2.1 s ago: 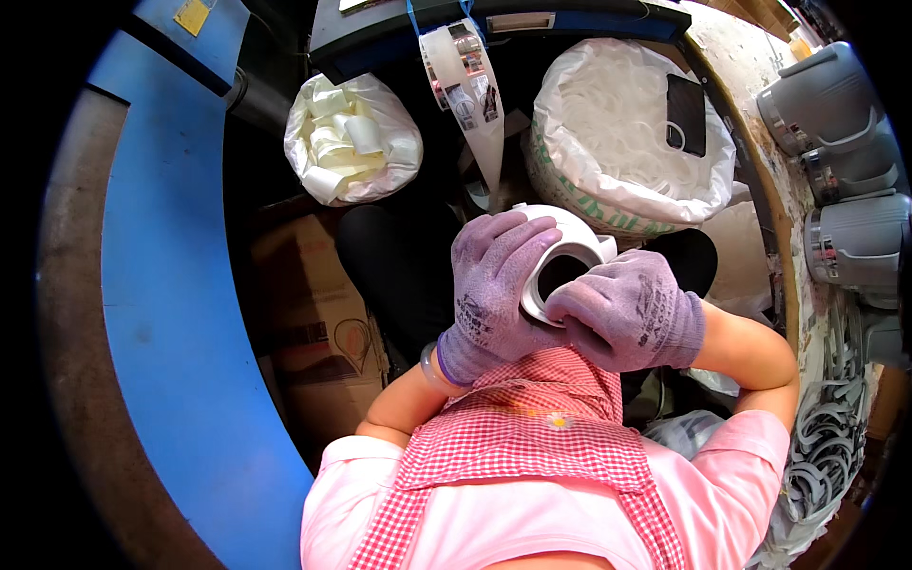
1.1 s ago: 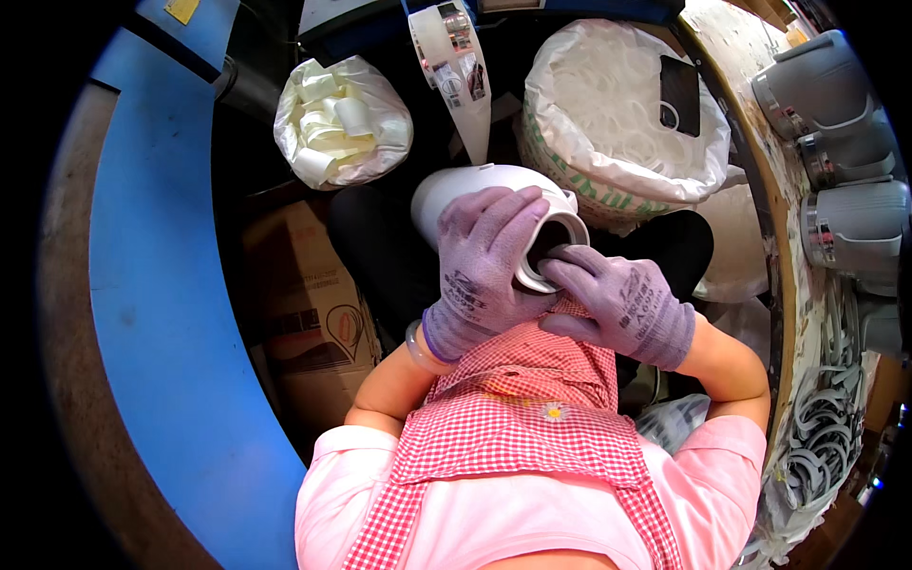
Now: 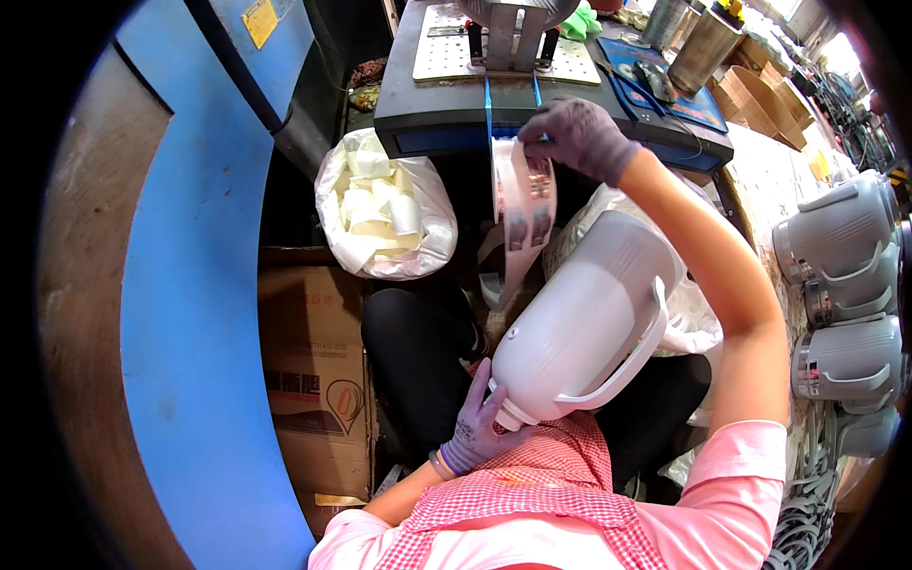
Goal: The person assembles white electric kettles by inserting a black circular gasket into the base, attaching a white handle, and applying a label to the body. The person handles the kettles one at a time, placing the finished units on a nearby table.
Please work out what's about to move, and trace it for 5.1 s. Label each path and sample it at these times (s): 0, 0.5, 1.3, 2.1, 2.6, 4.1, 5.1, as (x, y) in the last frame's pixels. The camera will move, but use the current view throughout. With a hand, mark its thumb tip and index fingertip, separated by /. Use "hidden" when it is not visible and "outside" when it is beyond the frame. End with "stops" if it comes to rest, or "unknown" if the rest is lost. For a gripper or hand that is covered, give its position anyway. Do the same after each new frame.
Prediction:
white kettle body: (587, 321) (568, 322) (552, 318) (561, 317) (673, 297) outside outside
white kettle body: (516, 10) (516, 10) (516, 10) (516, 10) (516, 10) (539, 361) (655, 443)
shiny label sticker: (540, 168) (647, 262) (627, 255) (629, 261) hidden hidden hidden
left hand: (530, 424)/(503, 382) (522, 424)/(483, 364) (508, 421)/(466, 364) (486, 411)/(446, 353) (389, 161)/(453, 170) (386, 380)/(399, 251) (608, 464)/(660, 369)
right hand: (538, 159)/(531, 144) (675, 271)/(672, 276) (651, 267)/(647, 274) (688, 236)/(696, 223) (791, 317)/(811, 299) (568, 403)/(572, 269) (771, 508)/(783, 499)

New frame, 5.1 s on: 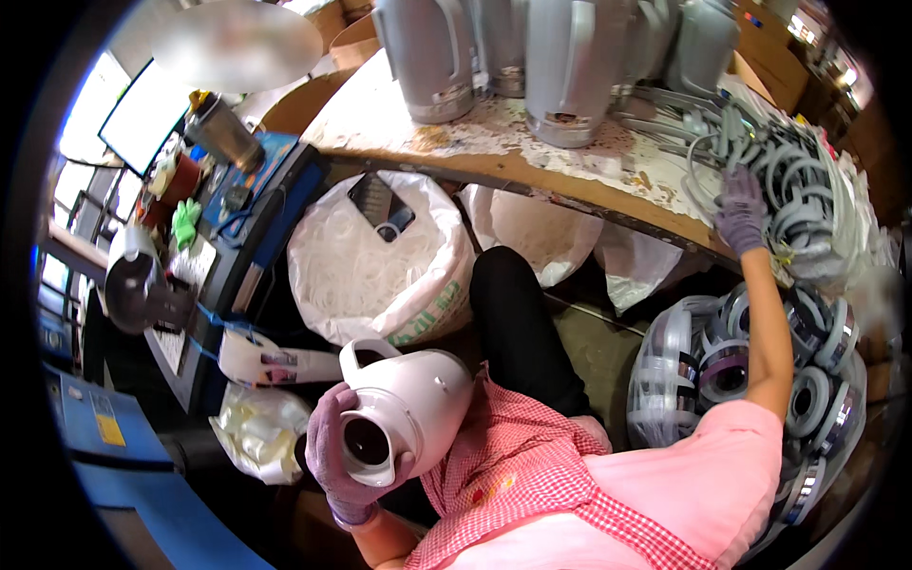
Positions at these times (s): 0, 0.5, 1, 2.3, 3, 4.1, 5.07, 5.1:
white kettle body: (402, 409) (404, 449) (360, 452) (452, 442) (377, 403) (388, 398) (338, 361) (340, 378)
white U-shaped handle: (701, 171) (427, 433) (300, 341) (380, 326) (262, 531) (272, 463) (213, 525) (205, 534)
purple and chrome base ring: hidden hidden hidden hidden (732, 377) (482, 308) (458, 244) (449, 269)
left hand: (413, 447)/(323, 384) (449, 471)/(429, 444) (409, 498)/(317, 475) (397, 423)/(392, 398) (302, 473)/(266, 456) (346, 444)/(328, 423) (273, 476)/(236, 441) (280, 494)/(240, 457)
right hand: (722, 207)/(721, 186) (451, 405)/(393, 346) (385, 322)/(364, 321) (477, 289)/(426, 306) (734, 379)/(717, 343) (505, 330)/(499, 294) (480, 289)/(468, 259) (469, 285)/(458, 267)

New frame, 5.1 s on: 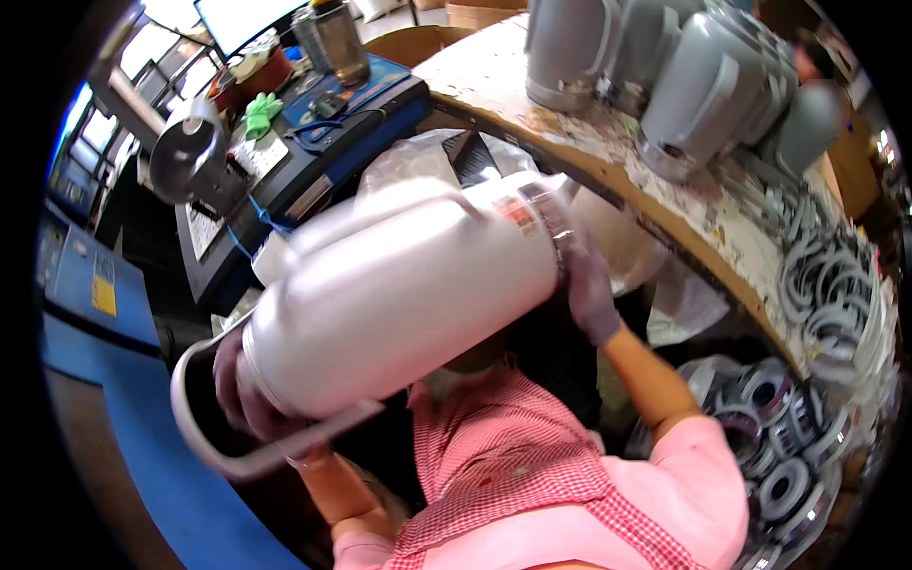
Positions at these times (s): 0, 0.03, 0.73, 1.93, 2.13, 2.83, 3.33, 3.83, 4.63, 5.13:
white kettle body: (406, 299) (398, 317) (492, 309) hidden hidden hidden hidden hidden (573, 25) (573, 25)
white kettle body: hidden hidden hidden hidden hidden (323, 567) (317, 482) (383, 429) (485, 410) (374, 384)
white U-shaped handle: (192, 435) (180, 443) (252, 332) hidden hidden hidden hidden hidden hidden hidden
purple and chrome base ring: (549, 228) (529, 248) hidden hidden hidden hidden hidden hidden (550, 90) (550, 90)
thin plastic sprue: hidden hidden hidden hidden hidden hidden hidden hidden (513, 280) (578, 26)
left hand: (284, 400)/(251, 350) (288, 422)/(252, 368) (338, 383)/(311, 332) (393, 551)/(406, 553) (383, 526)/(387, 542) (344, 546)/(328, 541) (337, 490)/(335, 490) (284, 420)/(279, 386) (500, 353)/(445, 234) (320, 347)/(350, 283)
right hand: (558, 277)/(551, 245) (546, 270)/(537, 250) (677, 332)/(645, 301) (639, 124)/(652, 108) (604, 171)/(612, 148) (486, 231)/(478, 214) (384, 410)/(373, 400) (492, 383)/(454, 378) (508, 323)/(514, 311) (619, 24)/outside

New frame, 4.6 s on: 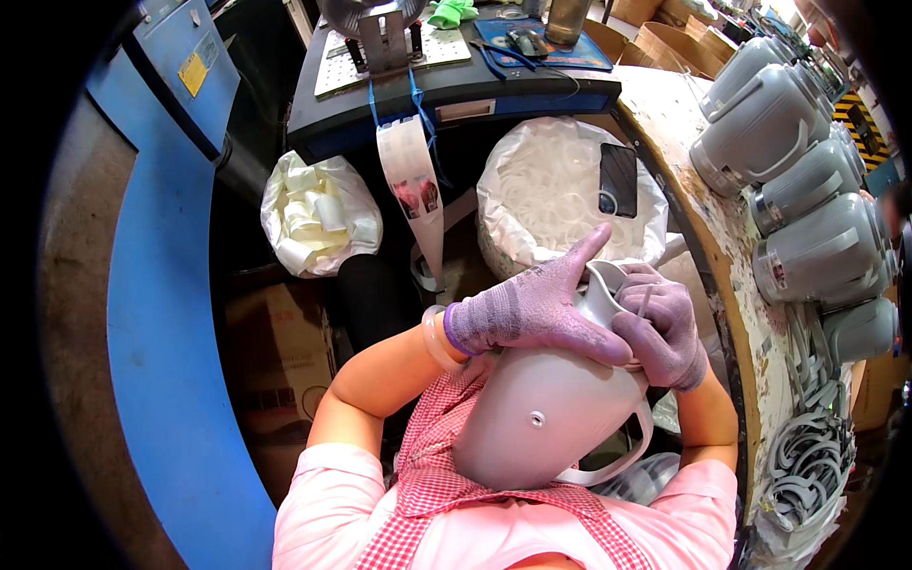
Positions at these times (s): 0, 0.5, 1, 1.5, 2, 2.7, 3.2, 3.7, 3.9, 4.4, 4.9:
white kettle body: (549, 399) (479, 320) (392, 291) (424, 239) (421, 269) (487, 287) (471, 290) (475, 235) (482, 273) (504, 276) (497, 272)
shiny label sticker: hidden hidden hidden hidden hidden hidden hidden hidden hidden (413, 169) (498, 221)
translucent ring gasket: hidden hidden hidden hidden hidden (532, 256) (498, 307) hidden hidden hidden hidden
thin plastic sprue: (641, 302) (803, 160) (696, 71) (669, 67) hidden hidden hidden hidden hidden hidden hidden
left hand: (604, 357)/(598, 226) (459, 254)/(497, 212) (293, 310)/(308, 244) (334, 248)/(339, 207) (370, 274)/(350, 229) (507, 319)/(481, 256) (524, 331)/(494, 263) (437, 348)/(364, 282) (464, 371)/(431, 321) (475, 380)/(445, 340) (471, 376)/(430, 336)
right hand: (616, 335)/(625, 328) (829, 183)/(821, 149) (706, 73)/(709, 70) (676, 79)/(688, 72) (612, 101)/(609, 95) (538, 300)/(517, 264) (513, 319)/(499, 308) (625, 207)/(606, 142) (479, 185)/(468, 168) (424, 173)/(413, 152) (534, 227)/(548, 204)

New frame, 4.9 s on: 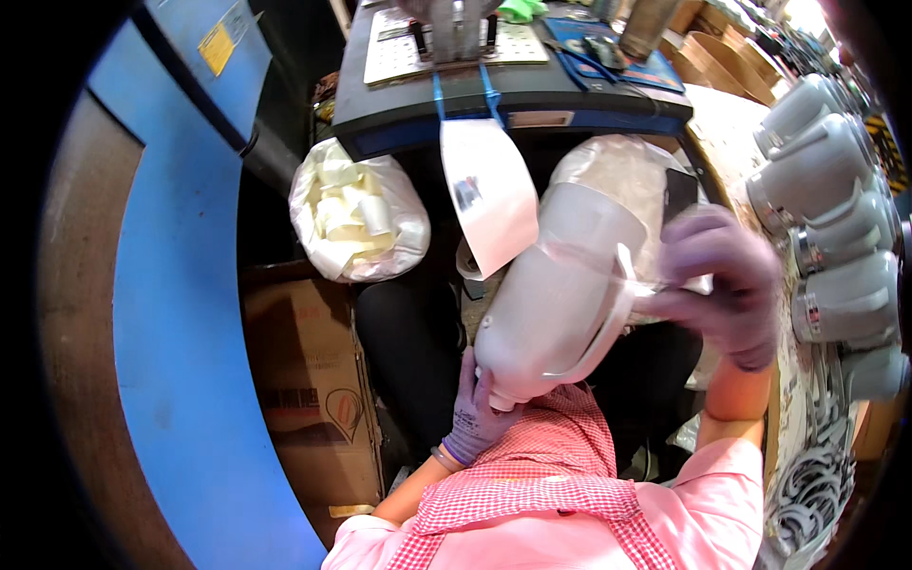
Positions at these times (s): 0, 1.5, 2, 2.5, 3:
white kettle body: (442, 7) (442, 7) (442, 7) outside (228, 163)
white kettle body: (559, 296) (526, 294) (551, 310) outside outside
shiny label sticker: (613, 278) (574, 223) (695, 263) hidden hidden
left hand: (521, 399)/(488, 363) (506, 396)/(464, 353) (354, 368)/(355, 287) outside (306, 245)/(292, 235)
right hand: (648, 289)/(670, 270) (636, 216)/(637, 214) (688, 288)/(668, 271) (701, 72)/(695, 62) outside

